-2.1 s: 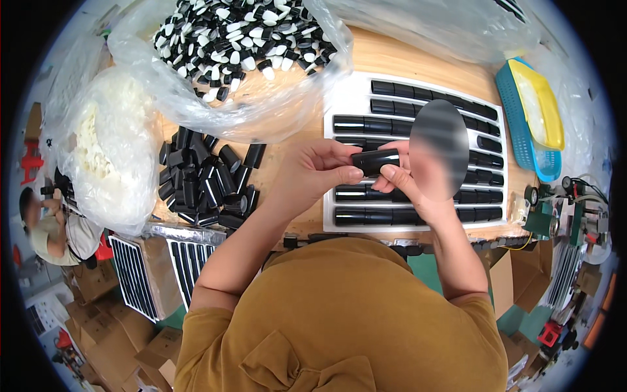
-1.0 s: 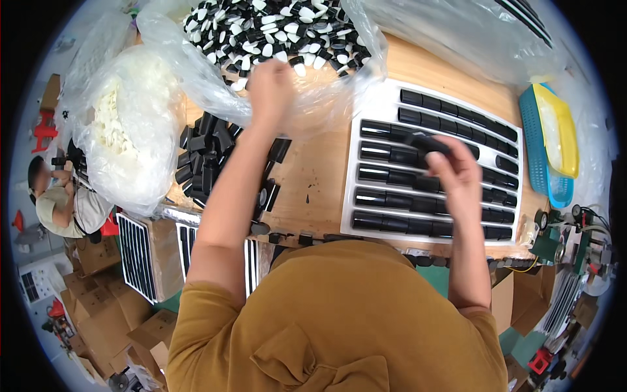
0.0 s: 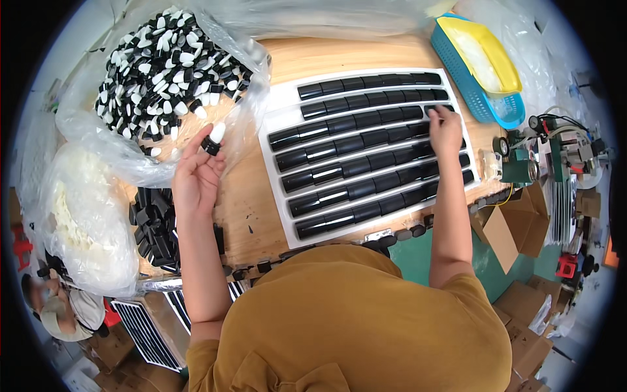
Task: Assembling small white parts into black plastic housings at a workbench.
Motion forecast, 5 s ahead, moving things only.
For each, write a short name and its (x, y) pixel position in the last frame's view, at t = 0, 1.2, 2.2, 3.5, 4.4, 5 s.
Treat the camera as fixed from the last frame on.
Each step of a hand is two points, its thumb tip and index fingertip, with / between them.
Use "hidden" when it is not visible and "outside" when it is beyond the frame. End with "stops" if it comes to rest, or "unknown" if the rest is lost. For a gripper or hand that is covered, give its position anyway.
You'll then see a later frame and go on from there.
glossy black plastic housing: (432, 111) (301, 171) (265, 225) (439, 111) (429, 112) (429, 112)
glossy black plastic housing: (434, 114) (434, 114) (434, 114) hidden (450, 108) (318, 163)
black insert with white tip: (214, 139) (292, 172) hidden hidden (220, 138) (297, 171)
black insert with white tip: hidden hidden hidden hidden (220, 138) (297, 171)
left hand: (205, 153)/(210, 128) (289, 186)/(286, 162) (229, 145)/(279, 134) (157, 135)/(155, 135) (220, 150)/(216, 134) (293, 183)/(290, 162)
right hand: (432, 111)/(437, 108) (321, 174)/(314, 155) (292, 220)/(283, 207) (445, 105)/(452, 108) (443, 108)/(460, 106) (331, 165)/(324, 150)

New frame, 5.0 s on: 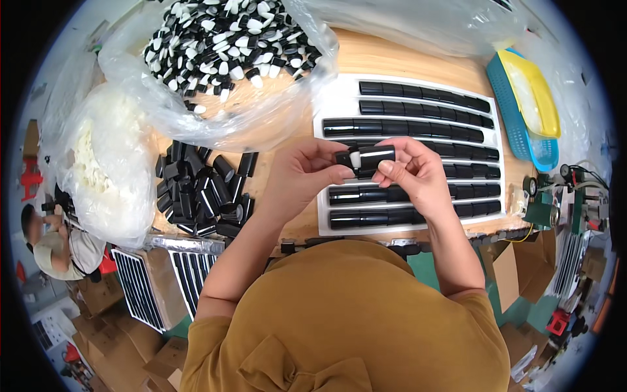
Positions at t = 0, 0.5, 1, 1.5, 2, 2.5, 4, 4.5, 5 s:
glossy black plastic housing: (377, 157) (362, 175) (358, 169) (321, 200) (337, 175) (497, 142) (487, 139) stops
glossy black plastic housing: (371, 107) (371, 107) (371, 107) (371, 107) (371, 107) (371, 107) (371, 107) (367, 106) (346, 117)
black insert with white tip: hidden hidden hidden hidden hidden (249, 83) (289, 138) (294, 141) (300, 140)
left hand: (343, 170)/(344, 150) (345, 187)/(348, 165) (342, 177)/(343, 159) (270, 131)/(333, 122) (321, 108)/(324, 101) (250, 85)/(242, 80) (287, 146)/(284, 134) (288, 147)/(290, 134) (290, 151)/(290, 136)
right hand: (384, 162)/(379, 146) (372, 183)/(365, 164) (369, 177)/(362, 157) (337, 204)/(326, 189) (350, 181)/(343, 163) (504, 140)/(509, 145) (370, 111)/(379, 101) (361, 106)/(388, 96) (350, 119)/(353, 105)

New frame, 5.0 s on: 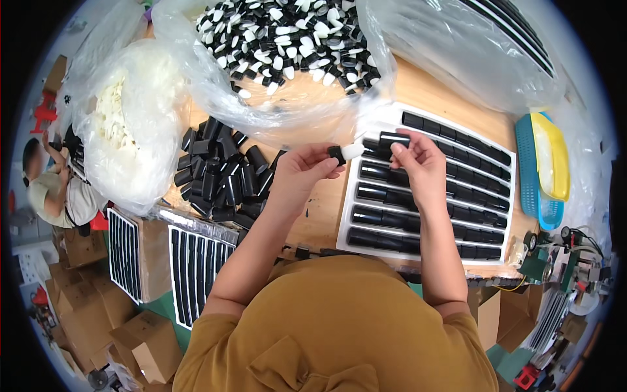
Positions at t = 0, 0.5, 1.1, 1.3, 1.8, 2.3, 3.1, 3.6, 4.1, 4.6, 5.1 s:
glossy black plastic housing: (395, 143) (378, 167) (370, 181) (343, 202) (346, 189) (406, 132) (378, 130) stops
glossy black plastic housing: (429, 144) (429, 144) (429, 144) (429, 144) (429, 144) (429, 144) (429, 144) (429, 144) (426, 136) (382, 169) (383, 177)
black insert with white tip: (345, 153) (353, 167) hidden hidden hidden hidden hidden hidden hidden hidden hidden
black insert with white tip: hidden hidden hidden hidden hidden hidden hidden (329, 128) (356, 154) (359, 168) hidden
left hand: (334, 161)/(336, 146) (347, 174)/(350, 157) (347, 176)/(354, 167) (310, 129)/(346, 130) (331, 114)/(339, 108) (286, 86)/(280, 70) (274, 87)/(277, 71) (332, 133)/(323, 116) (346, 157)/(349, 144) (358, 177)/(361, 159) (362, 188)/(366, 170)
right hand: (394, 145)/(398, 133) (380, 173)/(379, 157) (375, 187)/(372, 170) (354, 207)/(348, 194) (353, 197)/(350, 182) (408, 133)/(425, 132) (429, 143)/(442, 141) (422, 145)/(439, 140) (419, 140)/(436, 131) (388, 174)/(387, 159) (390, 180)/(389, 164)

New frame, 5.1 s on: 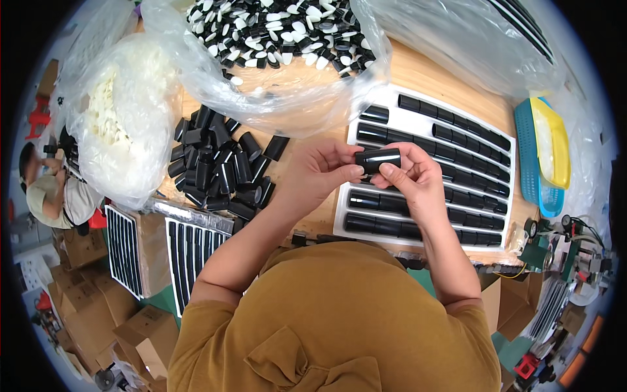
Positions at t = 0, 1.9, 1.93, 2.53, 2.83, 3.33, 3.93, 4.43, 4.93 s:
glossy black plastic housing: (379, 160) (402, 120) stops
glossy black plastic housing: (443, 132) hidden hidden (443, 132) (431, 127) (399, 151) (383, 166) stops
black insert with white tip: hidden (308, 98) (312, 101) (351, 131) (360, 140) (366, 151) (355, 163) hidden hidden
left hand: (358, 171)/(361, 153) (308, 95)/(306, 91) (315, 98)/(312, 93) (350, 141)/(352, 123) (355, 147)/(356, 132) (357, 162)/(361, 140) (359, 171)/(366, 150) stops
right hand: (387, 163)/(386, 147) (412, 122)/(419, 122) (414, 121)/(421, 121) (437, 132)/(454, 130) (425, 129)/(433, 119) (398, 158)/(400, 142) (385, 174)/(385, 155) stops

